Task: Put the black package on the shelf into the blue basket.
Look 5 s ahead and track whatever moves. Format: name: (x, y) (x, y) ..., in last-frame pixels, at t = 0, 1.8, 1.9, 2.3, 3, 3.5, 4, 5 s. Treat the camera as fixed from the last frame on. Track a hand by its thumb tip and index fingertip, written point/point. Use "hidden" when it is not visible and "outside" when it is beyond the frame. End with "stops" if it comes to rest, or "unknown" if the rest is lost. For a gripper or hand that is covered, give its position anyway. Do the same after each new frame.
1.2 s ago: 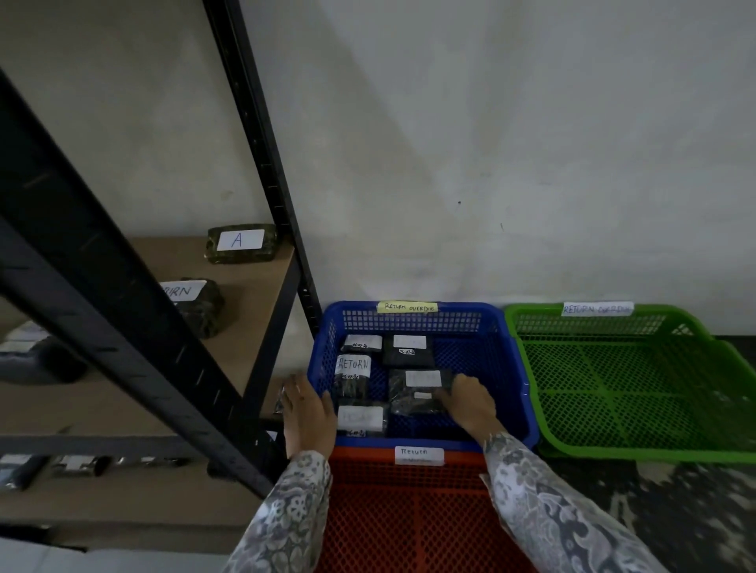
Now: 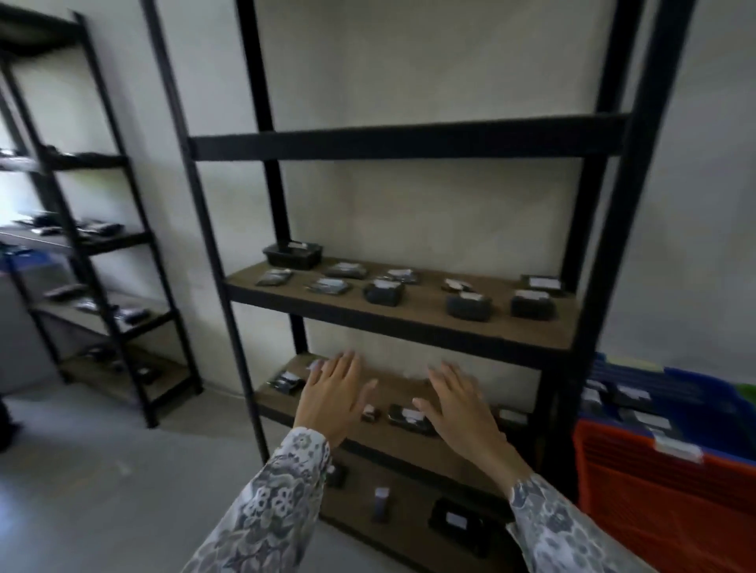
flat black package with two white labels: hidden hidden (336, 127) (328, 117) (432, 160) (642, 444) (729, 476) (686, 416)
left hand: (373, 371)/(358, 368) (248, 135)/(247, 141) (249, 135)/(247, 141) (249, 135)/(248, 141) (325, 208)/(332, 200) (503, 423)/(514, 403) (648, 438)/(639, 425) (574, 400)/(558, 374)

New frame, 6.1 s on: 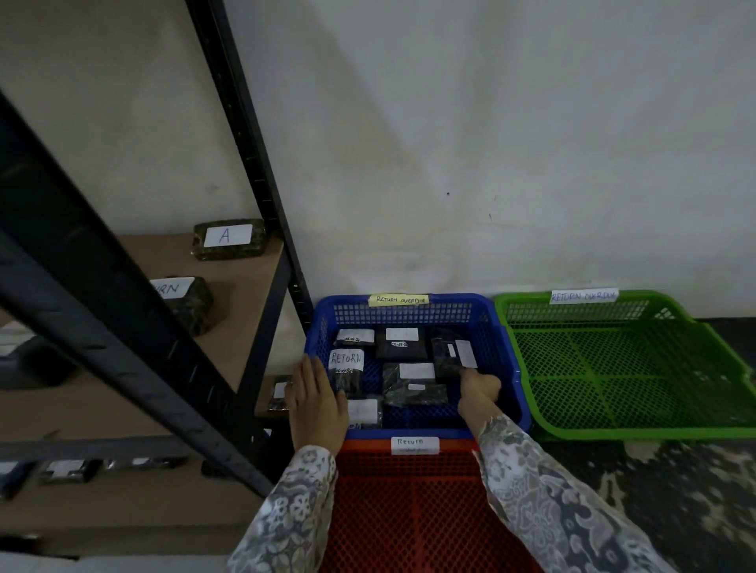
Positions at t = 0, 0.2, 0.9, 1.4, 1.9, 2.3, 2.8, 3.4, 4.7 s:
left hand: (342, 385)/(313, 353) (368, 400)/(349, 367) outside unknown
right hand: (464, 375)/(470, 379) (446, 379)/(449, 379) outside unknown

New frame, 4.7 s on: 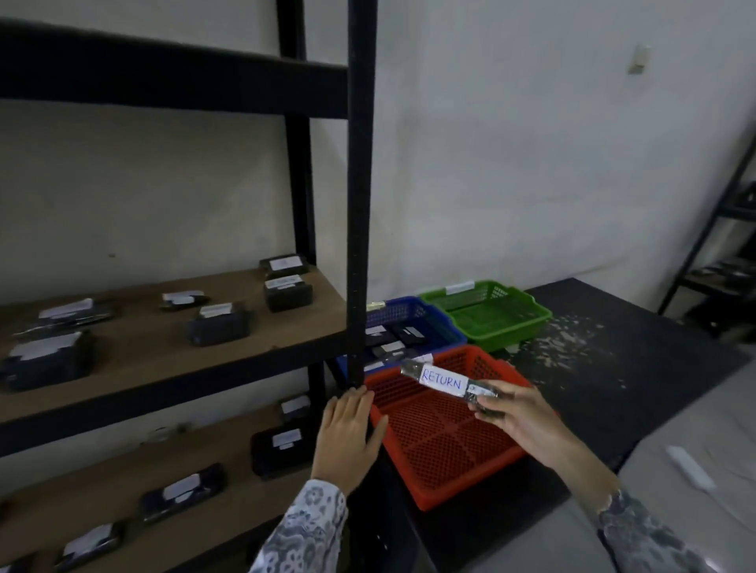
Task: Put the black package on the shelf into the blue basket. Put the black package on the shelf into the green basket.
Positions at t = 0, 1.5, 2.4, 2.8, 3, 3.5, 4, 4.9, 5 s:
slim black RETURN package: (448, 382) (411, 369) hidden hidden hidden hidden hidden hidden hidden
boxy black package with large RETURN label: (288, 293) (288, 293) (288, 293) (288, 293) (288, 293) (288, 293) (289, 291) (305, 339) (327, 365)
left hand: (386, 411)/(372, 409) (348, 360)/(328, 348) (415, 391)/(398, 401) (333, 487)/(307, 483) (261, 473)/(233, 461) (203, 349)/(164, 347) (201, 356)/(169, 360) (208, 367)/(170, 365) (215, 373)/(178, 360)
right hand: (476, 403)/(468, 387) (424, 362)/(430, 350) (442, 379)/(425, 365) (379, 465)/(370, 423) (328, 442)/(323, 398) (266, 288)/(281, 273) (283, 290)/(300, 287) (313, 348)/(324, 339) (335, 374)/(339, 365)

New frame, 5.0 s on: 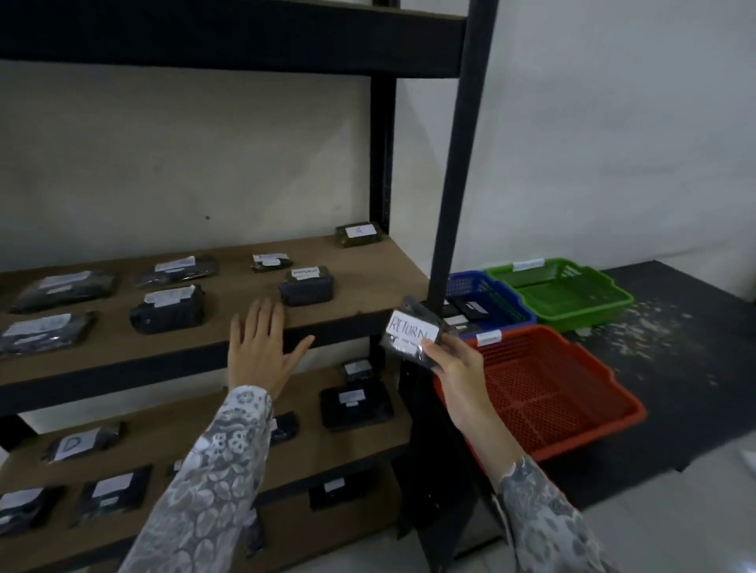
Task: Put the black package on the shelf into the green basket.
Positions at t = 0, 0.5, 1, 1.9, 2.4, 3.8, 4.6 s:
boxy black package with large RETURN label: (413, 333) (571, 418) (642, 377) (527, 295) (503, 304) (514, 294) (514, 294)
left hand: (308, 332)/(273, 317) (514, 430)/(486, 441) (588, 372)/(561, 378) (514, 302)/(494, 290) (511, 299)/(491, 290) (546, 352)/(515, 340) (355, 362)/(317, 339)
right hand: (421, 343)/(422, 335) (587, 421)/(577, 422) (656, 375)/(646, 377) (535, 288)/(530, 293) (512, 294)/(507, 301) (563, 335)/(535, 323) (379, 331)/(366, 301)

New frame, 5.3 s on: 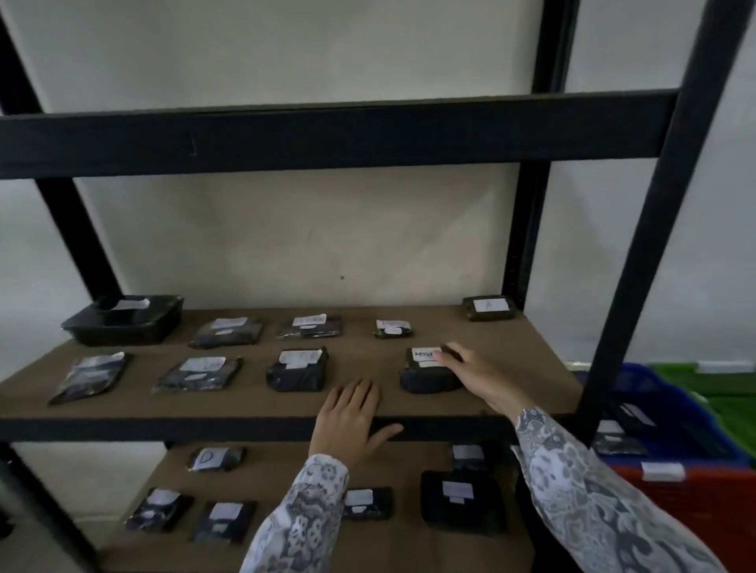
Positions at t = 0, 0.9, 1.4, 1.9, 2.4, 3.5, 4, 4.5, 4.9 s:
rounded black RETURN package: (430, 370) outside outside outside outside (718, 431) (730, 430) stops
left hand: (399, 410)/(372, 408) (557, 572)/(508, 543) outside outside outside/(709, 410) (719, 431)/(683, 422) (744, 461)/(691, 447) outside outside/(478, 557)
right hand: (434, 347)/(441, 343) outside outside outside outside (729, 443)/(717, 434) outside/(755, 418) outside/(712, 534) (580, 566)/(547, 490)

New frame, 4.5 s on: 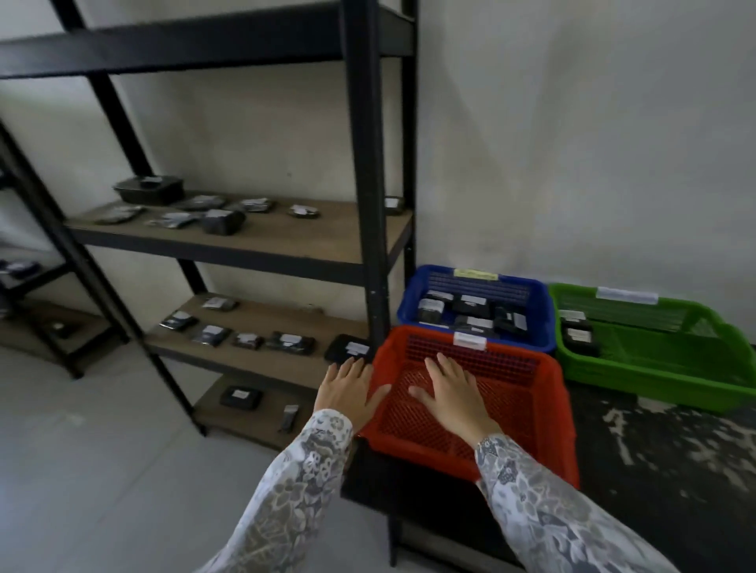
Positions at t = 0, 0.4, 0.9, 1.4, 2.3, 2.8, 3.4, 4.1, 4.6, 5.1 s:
small dark package with Return label: (304, 211) (304, 211) (304, 211) (310, 214) (303, 262) (436, 408) (626, 398) (598, 349) (573, 367) (587, 354)
left hand: (390, 382)/(370, 362) (258, 325)/(248, 312) (263, 245)/(258, 232) (267, 250)/(272, 250) (281, 283)/(283, 272) (393, 408)/(404, 359) (569, 388)/(562, 355) (564, 340)/(539, 321) (558, 338)/(536, 321) (553, 329)/(534, 323)
right hand: (409, 381)/(427, 353) (292, 323)/(308, 294) (288, 220)/(304, 210) (311, 209)/(324, 211) (308, 268)/(315, 263) (442, 424)/(444, 414) (632, 411)/(634, 405) (604, 354)/(606, 350) (580, 372)/(582, 366) (587, 340)/(594, 344)

